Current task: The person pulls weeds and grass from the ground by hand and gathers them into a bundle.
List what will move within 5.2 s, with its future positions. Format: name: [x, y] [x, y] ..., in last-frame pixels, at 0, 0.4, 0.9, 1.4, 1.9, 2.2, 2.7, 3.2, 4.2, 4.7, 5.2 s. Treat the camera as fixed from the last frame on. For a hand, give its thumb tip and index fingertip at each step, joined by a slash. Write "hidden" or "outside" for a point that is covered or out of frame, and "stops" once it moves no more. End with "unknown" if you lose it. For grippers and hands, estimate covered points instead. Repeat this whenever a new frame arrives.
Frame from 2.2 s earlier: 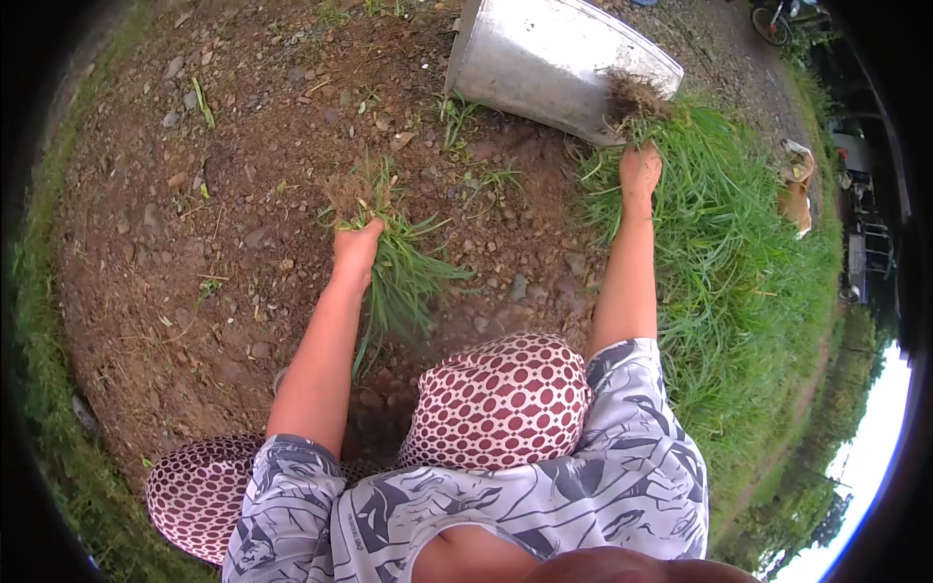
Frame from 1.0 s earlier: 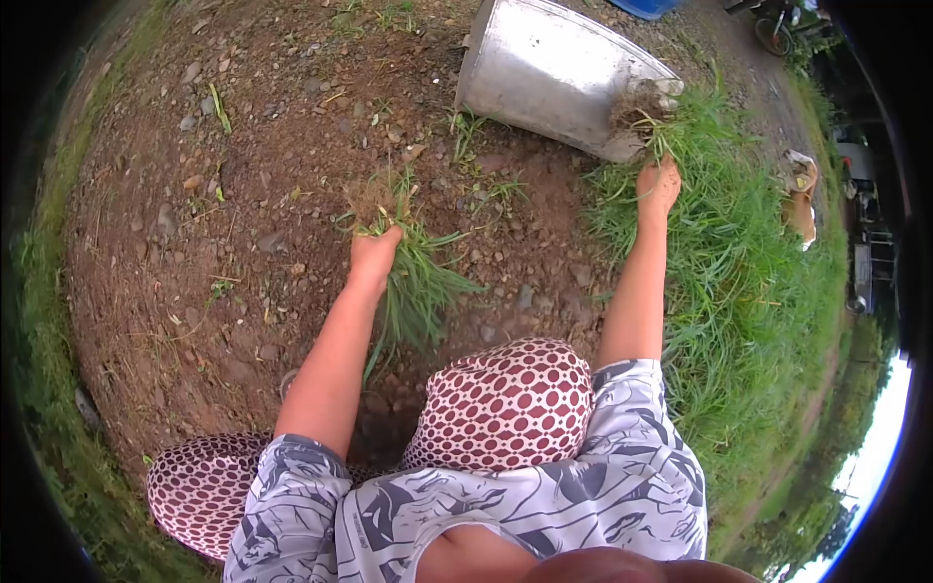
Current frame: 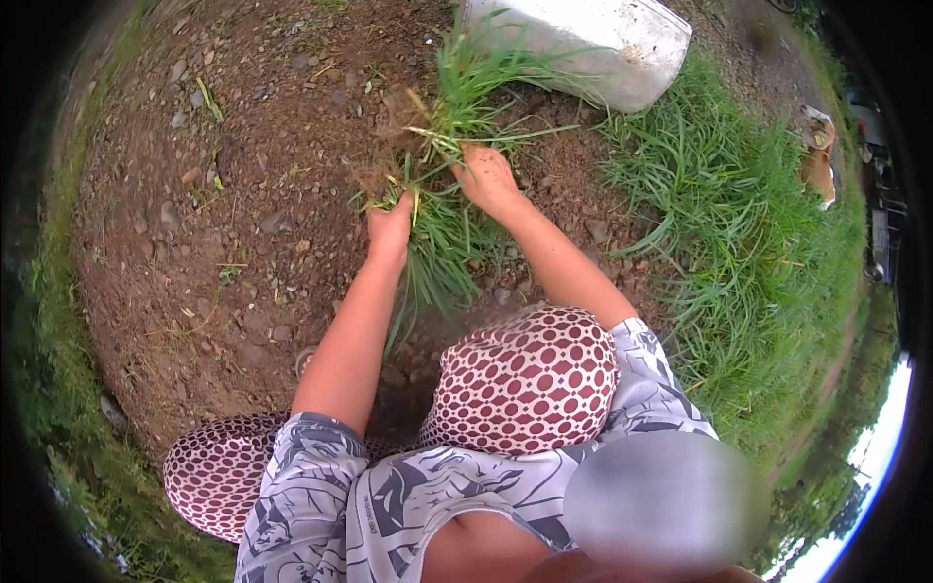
bundle of green grass: [426, 236] [381, 186] [336, 185] [330, 185] [335, 182] [334, 185] [332, 187] [328, 186] [323, 188] [322, 189] [322, 167]
small weed sprigs: [508, 146] [508, 146] [516, 157] [522, 148] [504, 190] [479, 153] [451, 153] [481, 123] [476, 84] [501, 102] [587, 157]
left hand: [416, 190]/[395, 195] [375, 193]/[380, 197] [328, 191]/[339, 194] [322, 186]/[336, 187] [325, 183]/[338, 184] [326, 188]/[339, 190] [329, 191]/[342, 194] [328, 192]/[340, 198] [322, 198]/[335, 200] [320, 193]/[334, 195] [322, 171]/[340, 174]
right hand: [459, 163]/[466, 153] [453, 160]/[451, 141] [514, 153]/[515, 153] [529, 149]/[534, 156] [515, 207]/[511, 199] [478, 161]/[475, 151] [460, 154]/[457, 150] [488, 123]/[492, 123] [466, 103]/[464, 93] [485, 102]/[486, 107] [590, 173]/[586, 162]

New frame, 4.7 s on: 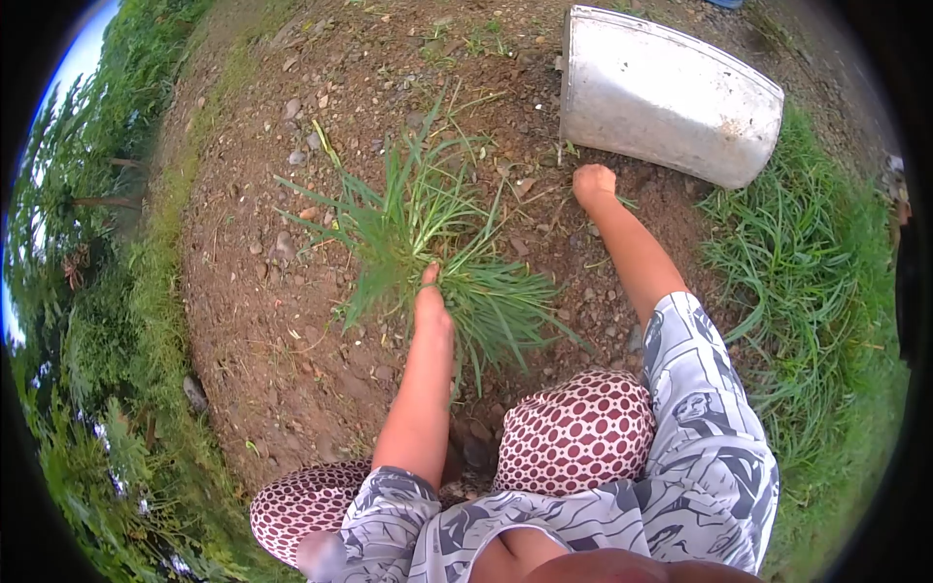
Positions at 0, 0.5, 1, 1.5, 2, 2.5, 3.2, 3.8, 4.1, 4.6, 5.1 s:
bundle of green grass: [434, 255] [435, 235] [430, 242] [417, 256] [425, 248] [458, 253] [481, 236] [486, 260] [427, 297] hidden hidden
small weed sprigs: [598, 181] [670, 240] [564, 270] [562, 246] [520, 162] [529, 201] hidden hidden hidden hidden hidden
left hand: [432, 259]/[444, 261] [435, 240]/[450, 243] [427, 247]/[440, 249] [419, 264]/[429, 264] [425, 258]/[428, 259] [456, 264]/[467, 271] [477, 253]/[476, 251] [445, 267]/[459, 227] [397, 288]/[413, 252] [202, 432]/[186, 408] [319, 305]/[325, 273]
right hand: [584, 179]/[585, 183] [674, 256]/[672, 244] [574, 283]/[565, 271] [559, 256]/[561, 259] [525, 171]/[529, 158] [539, 218]/[533, 217] [522, 286]/[513, 256] [606, 286]/[606, 273] [597, 267]/[593, 253] [651, 294]/[648, 278] [689, 255]/[684, 242]

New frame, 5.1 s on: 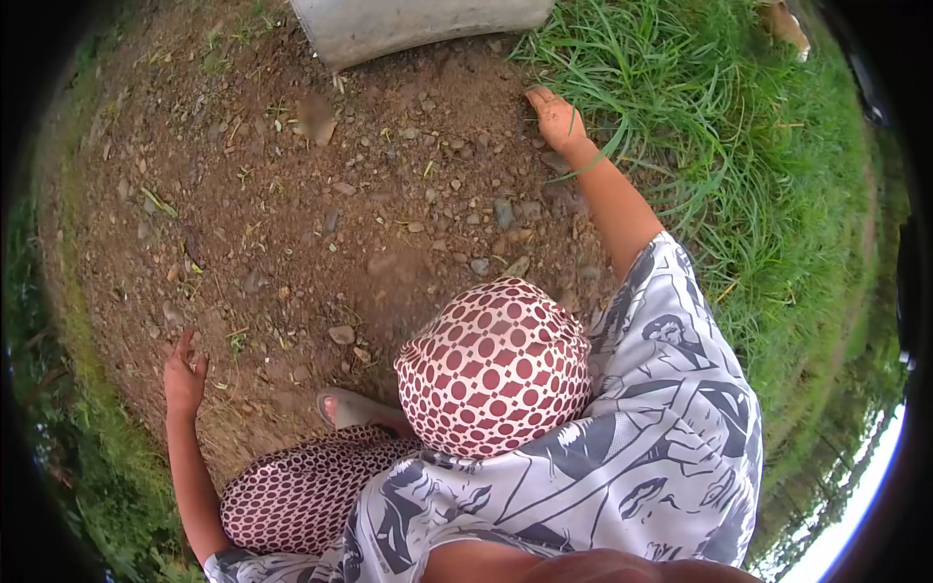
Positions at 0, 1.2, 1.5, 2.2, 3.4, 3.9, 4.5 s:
small grass tuft with roots: hidden hidden hidden hidden [594, 95] [602, 103] [588, 168]
left hand: [201, 360]/[189, 328] [219, 394]/[205, 364] [220, 393]/[206, 364] [210, 386]/[200, 358] [213, 355]/[203, 324] [213, 374]/[202, 344] [222, 342]/[215, 309]
right hand: [539, 105]/[529, 94] [569, 69]/[571, 69] [572, 71]/[573, 71] [579, 81]/[580, 82] [600, 100]/[599, 96] [605, 112]/[607, 109] [588, 179]/[601, 178]

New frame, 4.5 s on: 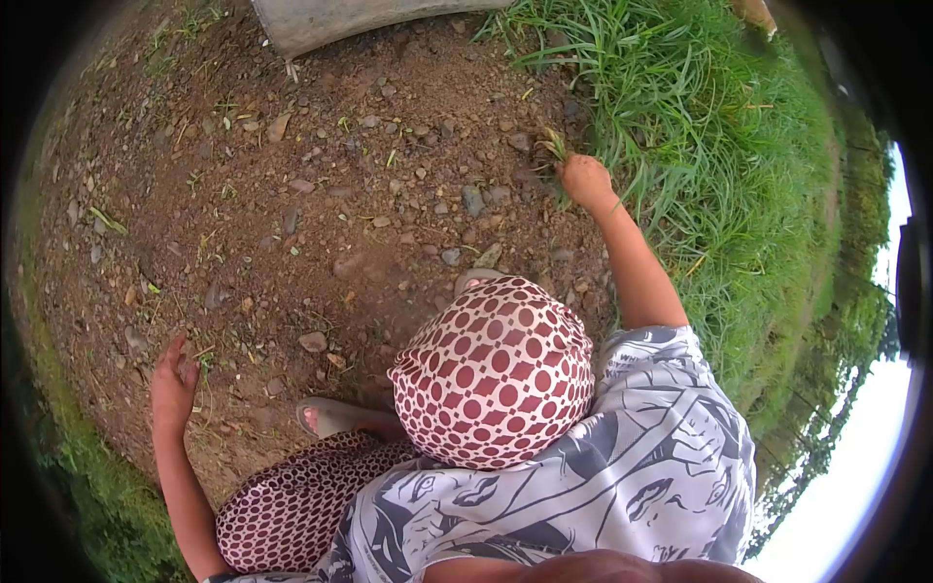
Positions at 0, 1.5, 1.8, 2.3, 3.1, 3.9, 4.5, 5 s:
small grass tuft with roots: [558, 150] [501, 23] [508, 17] [557, 52] [584, 16] [88, 205] hidden hidden
left hand: [193, 370]/[180, 335] [363, 221]/[355, 184] [354, 232]/[344, 195] [354, 257]/[343, 220] [239, 343]/[226, 292] [258, 364]/[244, 338] [242, 352]/[232, 310] [307, 301]/[313, 261]
right hand: [559, 161]/[572, 159] [516, 21]/[516, 20] [515, 18]/[515, 15] [571, 65]/[578, 61] [575, 48]/[588, 53] [142, 223]/[136, 200] [275, 162]/[267, 139] [555, 115]/[543, 96]

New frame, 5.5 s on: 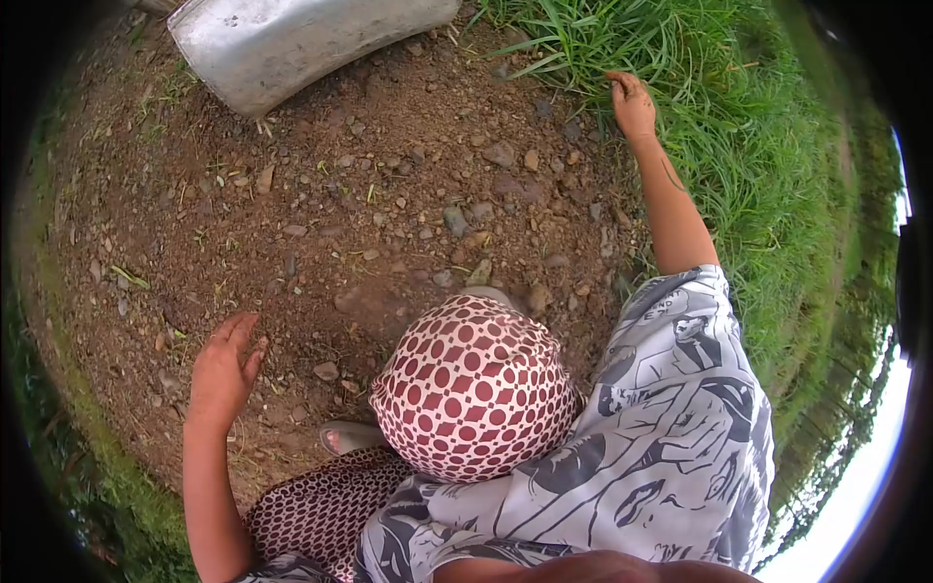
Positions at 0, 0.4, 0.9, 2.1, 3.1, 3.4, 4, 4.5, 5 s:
grass clump with soil root ball: hidden hidden hidden hidden [614, 131] [625, 163] [729, 172] [687, 169] [585, 126]
left hand: [253, 357]/[249, 316] [244, 397]/[236, 356] [245, 414]/[235, 375] [230, 378]/[220, 338] [234, 387]/[225, 350] [229, 389]/[219, 352] [219, 387]/[209, 348] [220, 372]/[211, 334] [216, 383]/[205, 345]
right hand: [616, 88]/[607, 79] [571, 121]/[565, 100] [583, 119]/[587, 122] [559, 164]/[565, 167] [628, 135]/[631, 136] [637, 173]/[639, 172] [707, 194]/[709, 202] [679, 186]/[685, 186] [600, 148]/[607, 139]

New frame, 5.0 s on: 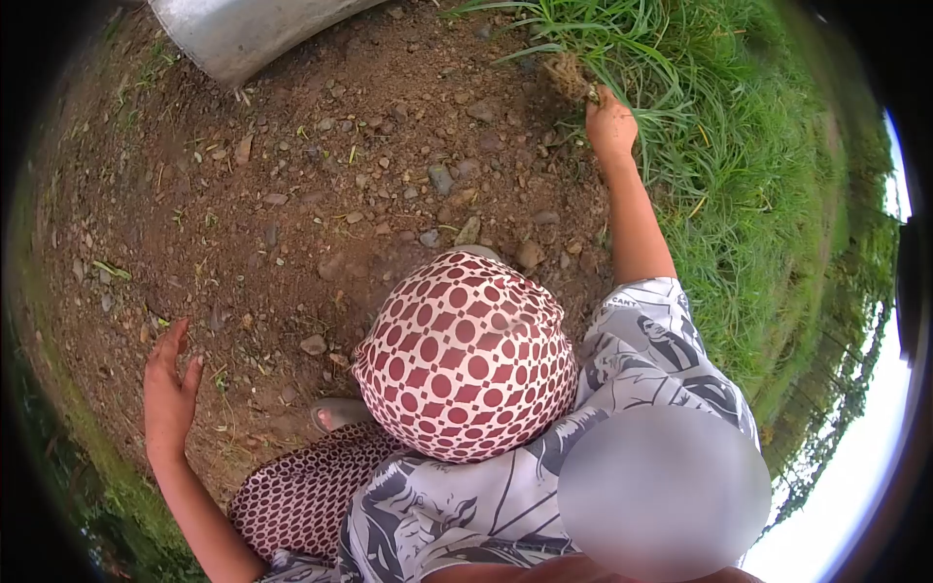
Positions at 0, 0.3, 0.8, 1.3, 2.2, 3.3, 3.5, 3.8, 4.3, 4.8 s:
grass clump with soil root ball: [574, 82] [558, 111] [536, 55] [493, 109] [498, 71] [537, 34] [530, 36] [528, 38] [528, 42] [529, 47]
left hand: [195, 363]/[181, 323] [191, 363]/[179, 321] [191, 375]/[176, 334] [192, 382]/[177, 340] [193, 369]/[178, 329] [328, 222]/[320, 190] [337, 237]/[330, 207] [312, 258]/[301, 232] [327, 269]/[299, 242] [297, 226]/[270, 201]
right hand: [590, 103]/[598, 95] [571, 112]/[582, 111] [530, 84]/[547, 96] [511, 99]/[531, 107] [533, 68]/[527, 53] [577, 43]/[578, 43] [572, 44]/[572, 44] [570, 50]/[572, 47] [571, 52]/[574, 50] [576, 61]/[579, 60]

